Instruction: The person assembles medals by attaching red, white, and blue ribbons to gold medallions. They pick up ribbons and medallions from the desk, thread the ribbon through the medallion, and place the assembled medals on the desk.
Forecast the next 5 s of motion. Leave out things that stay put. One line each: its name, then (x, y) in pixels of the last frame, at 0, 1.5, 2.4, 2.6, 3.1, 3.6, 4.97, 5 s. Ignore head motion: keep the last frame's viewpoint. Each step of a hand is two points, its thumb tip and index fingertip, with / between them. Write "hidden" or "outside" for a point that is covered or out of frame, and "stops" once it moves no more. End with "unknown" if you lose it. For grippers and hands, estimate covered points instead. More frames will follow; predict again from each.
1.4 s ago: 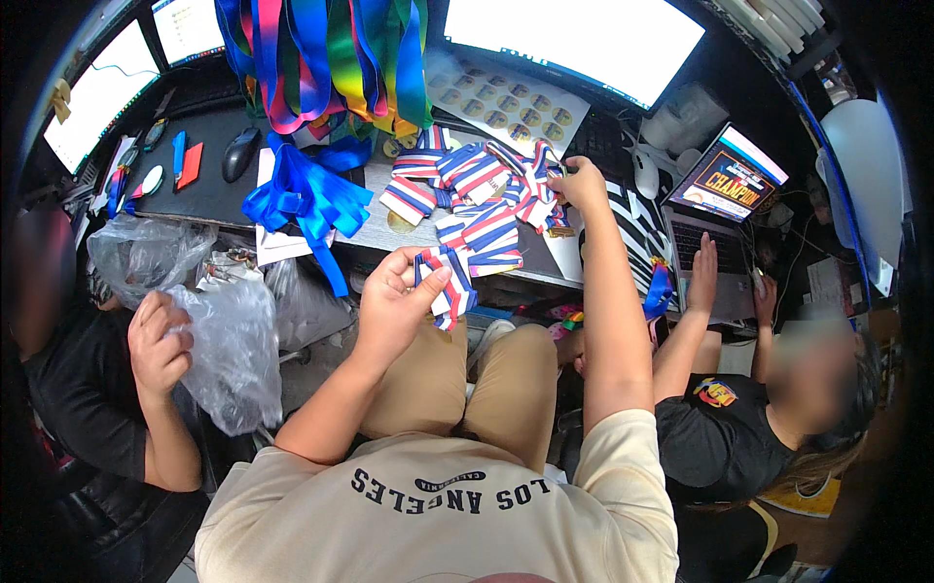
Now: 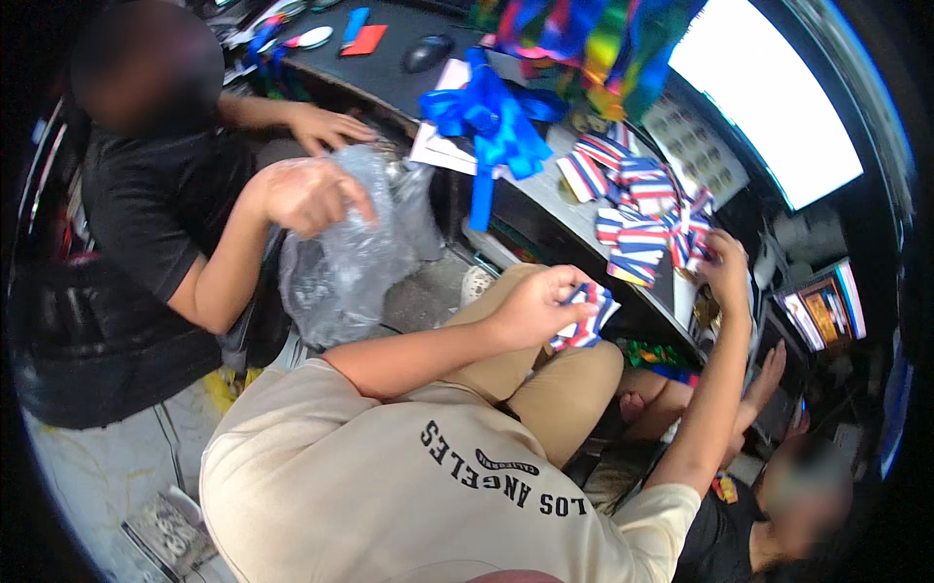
bundle of red, white and blue ribbons: (584, 315) (596, 318) (700, 254) (716, 239) (733, 236) (739, 245) (737, 222) (739, 224)
left hand: (594, 309)/(597, 297) (608, 301)/(615, 289) (703, 245)/(705, 228) (719, 222)/(716, 207) (721, 219)/(717, 217) (726, 229)/(724, 226) (728, 207)/(738, 207) (728, 208)/(738, 208)
right hand: (704, 265)/(704, 242) (600, 307)/(631, 287) (655, 303)/(674, 293) (693, 288)/(701, 278) (720, 280)/(725, 272) (726, 287)/(729, 283) (732, 273)/(747, 269) (734, 272)/(747, 267)

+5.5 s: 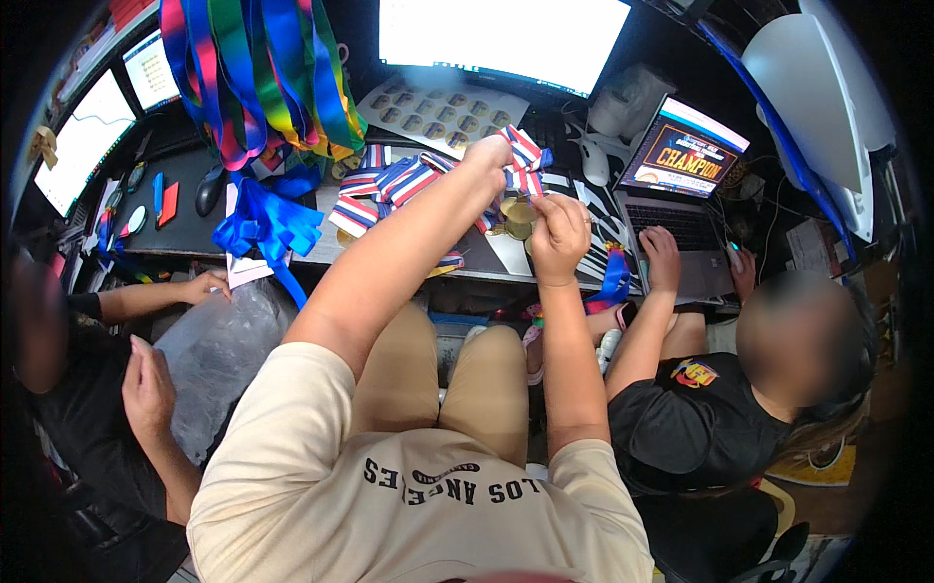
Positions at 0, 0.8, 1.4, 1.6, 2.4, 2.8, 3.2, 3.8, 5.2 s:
bundle of red, white and blue ribbons: (522, 157) (510, 140) (520, 146) (522, 149) (527, 161) (522, 153) (528, 159) (523, 162) (528, 172)
left hand: (515, 152)/(527, 141) (497, 134)/(506, 121) (509, 134)/(522, 134) (511, 143)/(524, 136) (519, 159)/(530, 146) (515, 148)/(525, 137) (519, 156)/(525, 140) (509, 160)/(517, 145) (510, 162)/(524, 158)
right hand: (542, 212)/(537, 200) (531, 211)/(550, 211) (538, 180)/(540, 165) (545, 181)/(546, 176) (546, 208)/(549, 202) (546, 204)/(551, 201) (543, 197)/(547, 195) (547, 208)/(548, 206) (534, 216)/(537, 211)

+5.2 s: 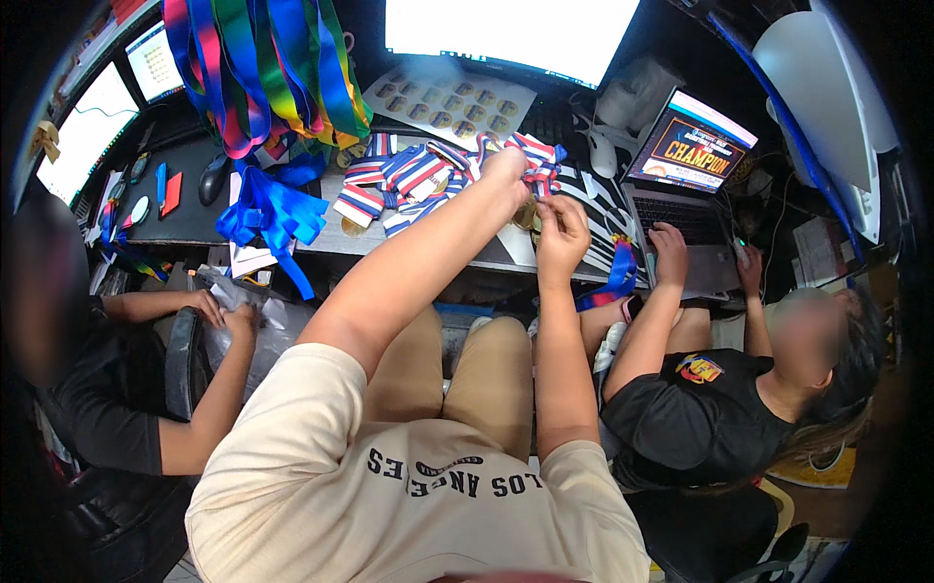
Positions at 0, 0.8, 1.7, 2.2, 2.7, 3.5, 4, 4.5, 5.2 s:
bundle of red, white and blue ribbons: (536, 162) (512, 134) (487, 141) (333, 293) (298, 308) (315, 294) (333, 323) (348, 316) (362, 308)
round gold medallion: hidden hidden (450, 322) (450, 322) hidden hidden hidden (564, 217) (543, 179)
left hand: (517, 152)/(531, 148) (498, 130)/(511, 119) (471, 136)/(482, 125) (315, 264)/(336, 252) (347, 289)/(351, 288) (336, 284)/(340, 286) (323, 304)/(327, 299) (342, 312)/(350, 281) (355, 296)/(364, 270)
right hand: (541, 207)/(544, 201) (546, 193)/(556, 191) (555, 197)/(563, 188) (428, 340)/(430, 344) (673, 259)/(670, 253) (678, 262)/(676, 257) (432, 325)/(436, 328) (555, 232)/(560, 243) (555, 176)/(556, 184)

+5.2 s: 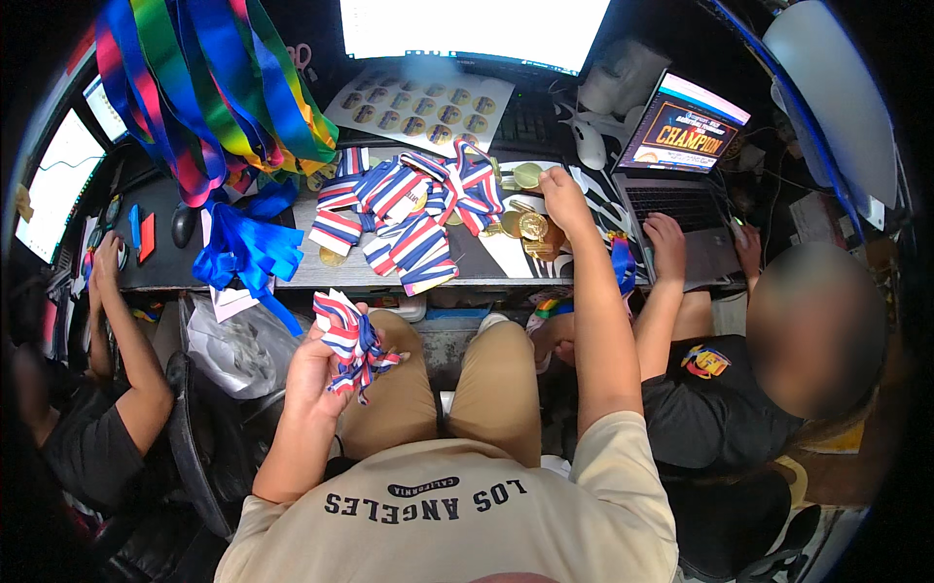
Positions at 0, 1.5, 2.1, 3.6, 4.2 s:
bundle of red, white and blue ribbons: (352, 344) (519, 161) (520, 166) (505, 145) (503, 159)
left hand: (343, 333)/(349, 303) (502, 148)/(512, 139) (506, 156)/(514, 143) (494, 131)/(510, 130) (483, 150)/(496, 140)
right hand: (541, 174)/(543, 180) (540, 233)/(536, 223) (524, 216)/(555, 207) (511, 208)/(553, 175) (513, 216)/(536, 190)

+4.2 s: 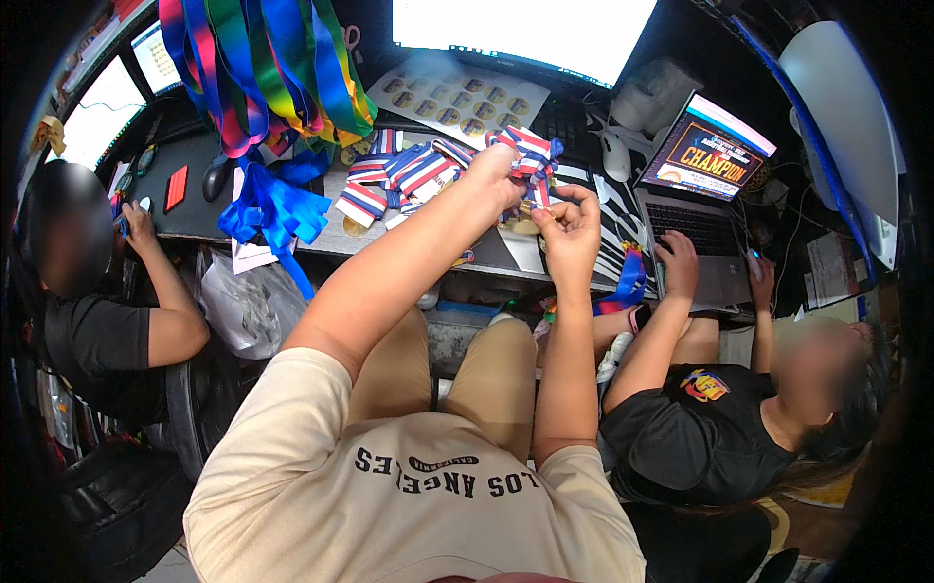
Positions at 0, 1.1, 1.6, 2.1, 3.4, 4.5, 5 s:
bundle of red, white and blue ribbons: (530, 157) (529, 159) (529, 170) (522, 181) (285, 323) hidden hidden
left hand: (512, 148)/(526, 140) (517, 166)/(529, 147) (518, 179)/(525, 162) (508, 177)/(515, 163) (275, 319)/(273, 311) (330, 339)/(329, 352) (334, 353)/(319, 356)
right hand: (533, 212)/(558, 190) (535, 217)/(541, 204) (538, 219)/(542, 212) (554, 222)/(563, 220) (576, 232)/(591, 199) (702, 232)/(712, 224) (610, 189)/(618, 171)

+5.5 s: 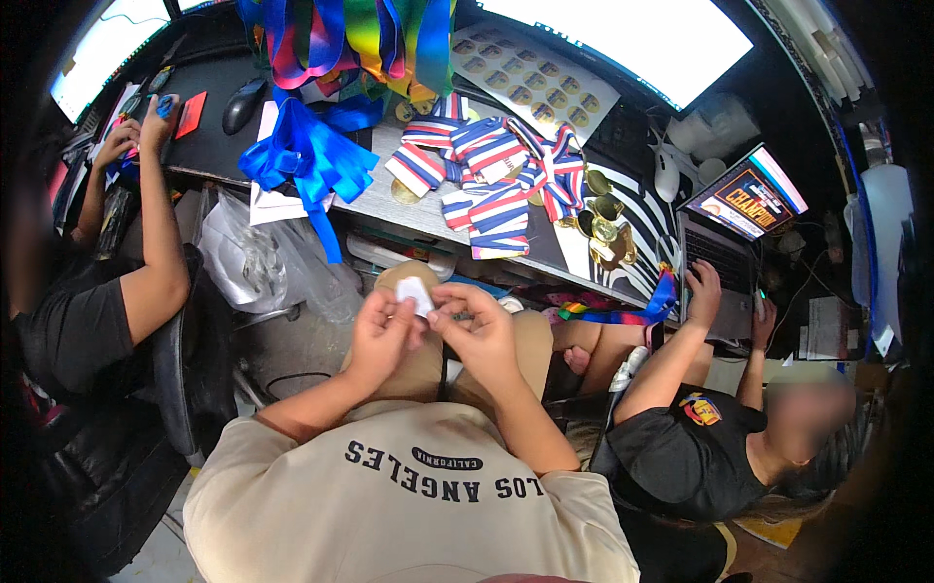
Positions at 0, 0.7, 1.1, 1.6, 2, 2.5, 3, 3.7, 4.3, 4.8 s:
round gold medallion: (597, 182) (597, 182) (625, 180) (617, 188) (601, 178) (548, 278) (515, 317) (489, 324) (484, 325) (474, 335)
small gold medal bar: hidden hidden hidden hidden hidden (486, 273) (489, 290) stops
small white paper scrap: (414, 296) (331, 273) (334, 280) (328, 284) stops
left hand: (406, 303)/(404, 300) (330, 272)/(325, 272) (338, 288)/(328, 288) (404, 306)/(387, 304) (474, 316)/(478, 299) (474, 276)/(481, 257) (465, 292)/(471, 284) (467, 301)/(468, 296) stops
right hand: (443, 312)/(446, 285) (612, 185)/(619, 170) (626, 175)/(634, 174) (605, 195)/(613, 186) (606, 183)/(615, 180) (492, 293)/(514, 242) (527, 308)/(521, 280) (520, 299)/(520, 283) (509, 300)/(509, 286) (493, 325)/(509, 311)

